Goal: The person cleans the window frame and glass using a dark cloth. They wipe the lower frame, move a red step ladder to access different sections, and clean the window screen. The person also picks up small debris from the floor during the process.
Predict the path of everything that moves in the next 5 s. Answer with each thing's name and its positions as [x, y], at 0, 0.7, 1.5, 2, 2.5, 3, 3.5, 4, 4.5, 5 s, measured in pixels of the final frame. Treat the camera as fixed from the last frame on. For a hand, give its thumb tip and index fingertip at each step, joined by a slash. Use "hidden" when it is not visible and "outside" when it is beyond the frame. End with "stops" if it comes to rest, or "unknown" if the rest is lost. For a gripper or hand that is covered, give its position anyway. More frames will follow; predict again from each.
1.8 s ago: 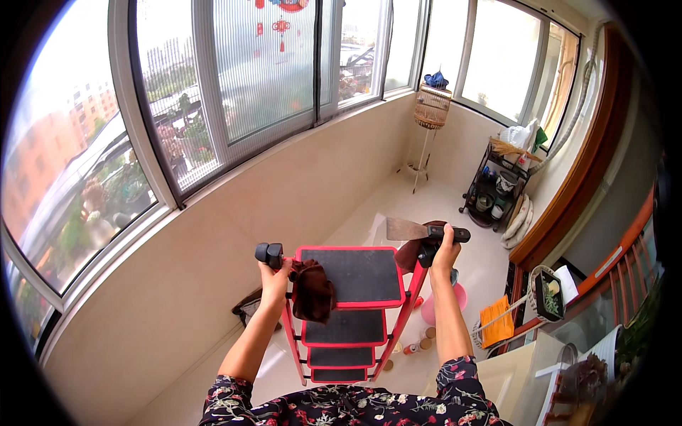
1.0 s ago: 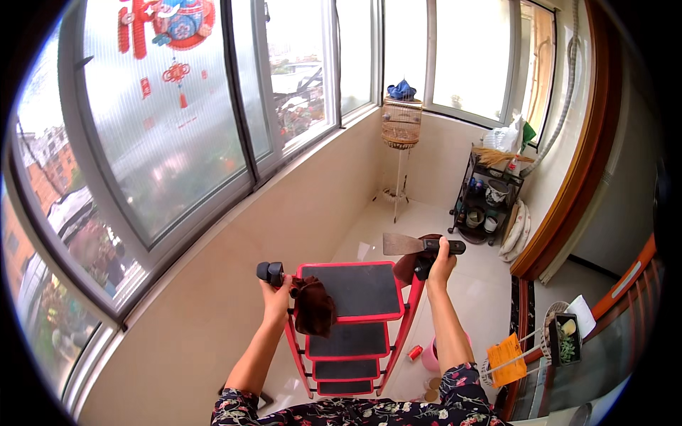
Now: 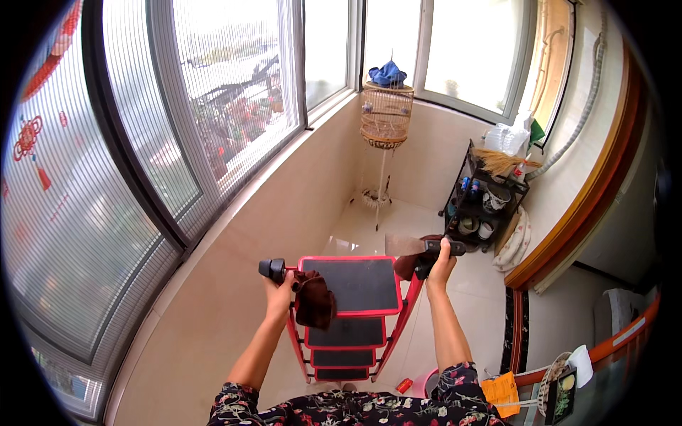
red step ladder: [347, 310] [348, 287] [334, 296] [315, 312] stops
black-handled metal scraper: [424, 246] [405, 212] [395, 235] [371, 271] [354, 267] [319, 258] [269, 269] [198, 317] [152, 398] [139, 424]
dark brown cloth: [314, 300] [317, 276] [302, 278] [282, 292] [280, 294] [286, 289] stops
dark brown cloth: [411, 263] [397, 227] [385, 248] [366, 281] [353, 268] [330, 294] [337, 283] [271, 306] [170, 329] [172, 395]
left hand: [290, 273]/[279, 267] [293, 255]/[282, 253] [285, 256]/[278, 255] [269, 266]/[265, 267] [264, 267]/[249, 259] [323, 281]/[313, 248] [276, 282]/[267, 270] [208, 320]/[208, 328] [156, 390]/[162, 398] [143, 415]/[148, 420]
right hand: [446, 238]/[434, 243] [423, 202]/[413, 210] [413, 228]/[405, 234] [388, 266]/[380, 271] [355, 255]/[358, 259] [314, 263]/[319, 250] [328, 273]/[333, 269] [256, 292]/[253, 279] [165, 344]/[152, 336] [164, 386]/[159, 383]

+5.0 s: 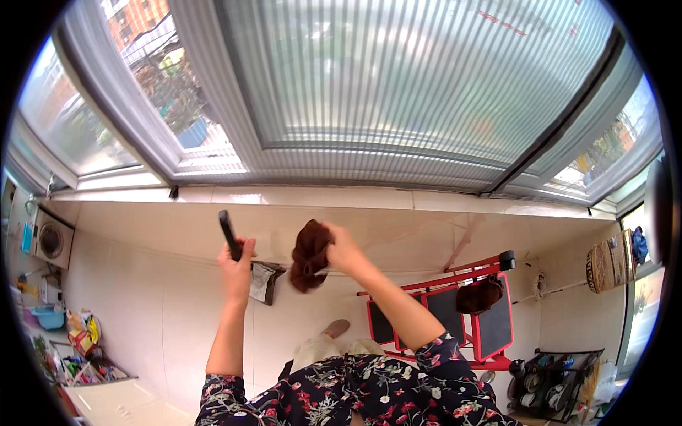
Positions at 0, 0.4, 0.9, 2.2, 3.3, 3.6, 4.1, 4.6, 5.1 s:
black-handled metal scraper: [231, 240] [273, 244] [263, 234] [306, 220] [454, 222] [470, 220] [487, 285] [467, 285] [455, 258]
dark brown cloth: [478, 295] [478, 295] [478, 295] [478, 295] [478, 295] [478, 295] [478, 295] [471, 296] [465, 268]
dark brown cloth: [310, 256] [302, 257] [307, 244] [356, 205] [497, 204] [509, 203] [522, 318] [491, 300] [470, 286]
left hand: [252, 240]/[248, 246] [295, 259]/[283, 250] [287, 244]/[270, 247] [298, 222]/[300, 213] [443, 225]/[447, 216] [461, 224]/[469, 214] [482, 286]/[493, 279] [460, 290]/[475, 279] [454, 268]/[465, 257]
right hand: [316, 241]/[311, 232] [307, 244]/[309, 224] [302, 240]/[294, 222] [359, 217]/[361, 202] [477, 211]/[482, 205] [500, 212]/[503, 208] [539, 310]/[536, 310] [482, 311]/[490, 300] [470, 299]/[472, 289]

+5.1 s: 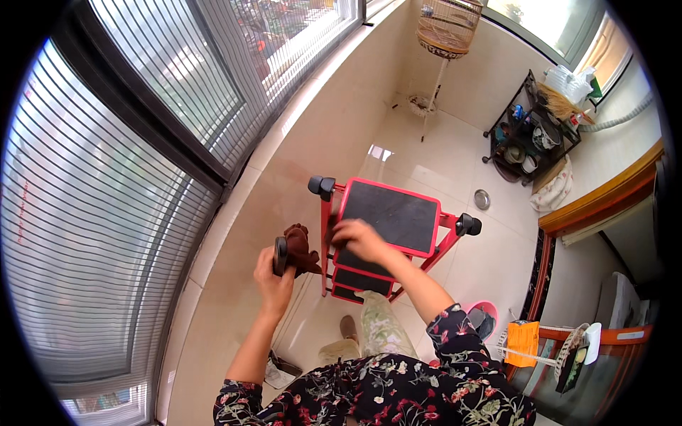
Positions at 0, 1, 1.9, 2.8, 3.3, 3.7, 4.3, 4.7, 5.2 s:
black-handled metal scraper: [280, 259] [357, 213] [359, 190] [352, 172] [355, 169] [344, 114] [349, 52] [335, 7] outside
dark brown cloth: [299, 250] [363, 216] stops
dark brown cloth: [339, 232] [421, 234] [433, 208] [423, 234] [420, 235] [407, 150] [378, 46] [369, 10] [399, 8]
left hand: [291, 263]/[285, 248] [345, 225]/[353, 203] [370, 191]/[360, 193] [369, 170]/[355, 182] [368, 166]/[357, 185] [360, 115]/[356, 130] [362, 43]/[364, 66] [360, 7]/[359, 13] [372, 2]/[365, 7]
right hand: [354, 237]/[343, 233] [421, 238]/[427, 220] [443, 204]/[445, 196] [422, 229]/[434, 225] [426, 226]/[430, 231] [410, 138]/[406, 147] [394, 34]/[388, 39] [388, 16]/[393, 25] outside/[434, 8]

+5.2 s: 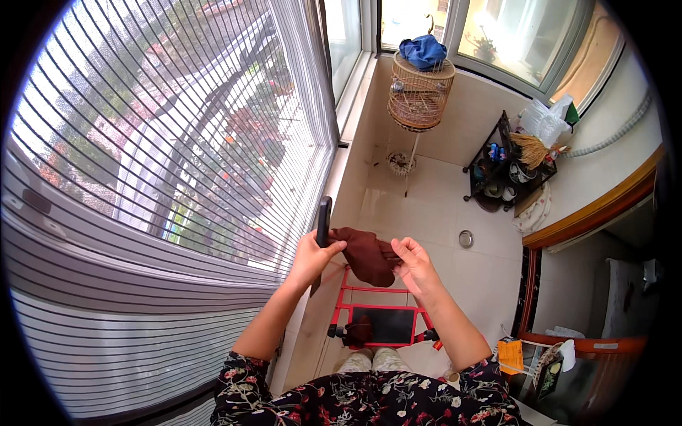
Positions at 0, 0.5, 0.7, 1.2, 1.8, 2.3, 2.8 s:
black-handled metal scraper: [322, 234] [278, 224] [273, 223] [280, 222] [283, 213] [325, 239] [314, 254]
dark brown cloth: [369, 256] [362, 264] [358, 265] [357, 256] [367, 237] [357, 251] [359, 279]
left hand: [345, 243]/[340, 240] [294, 230]/[285, 227] [290, 231]/[285, 225] [299, 236]/[297, 221] [291, 221]/[284, 212] [345, 238]/[347, 242] [336, 268]/[334, 254]
right hand: [396, 241]/[399, 247] [430, 258]/[420, 251] [428, 269]/[414, 259] [429, 255]/[421, 241] [447, 229]/[450, 222] [380, 252]/[377, 238] [380, 273]/[374, 242]

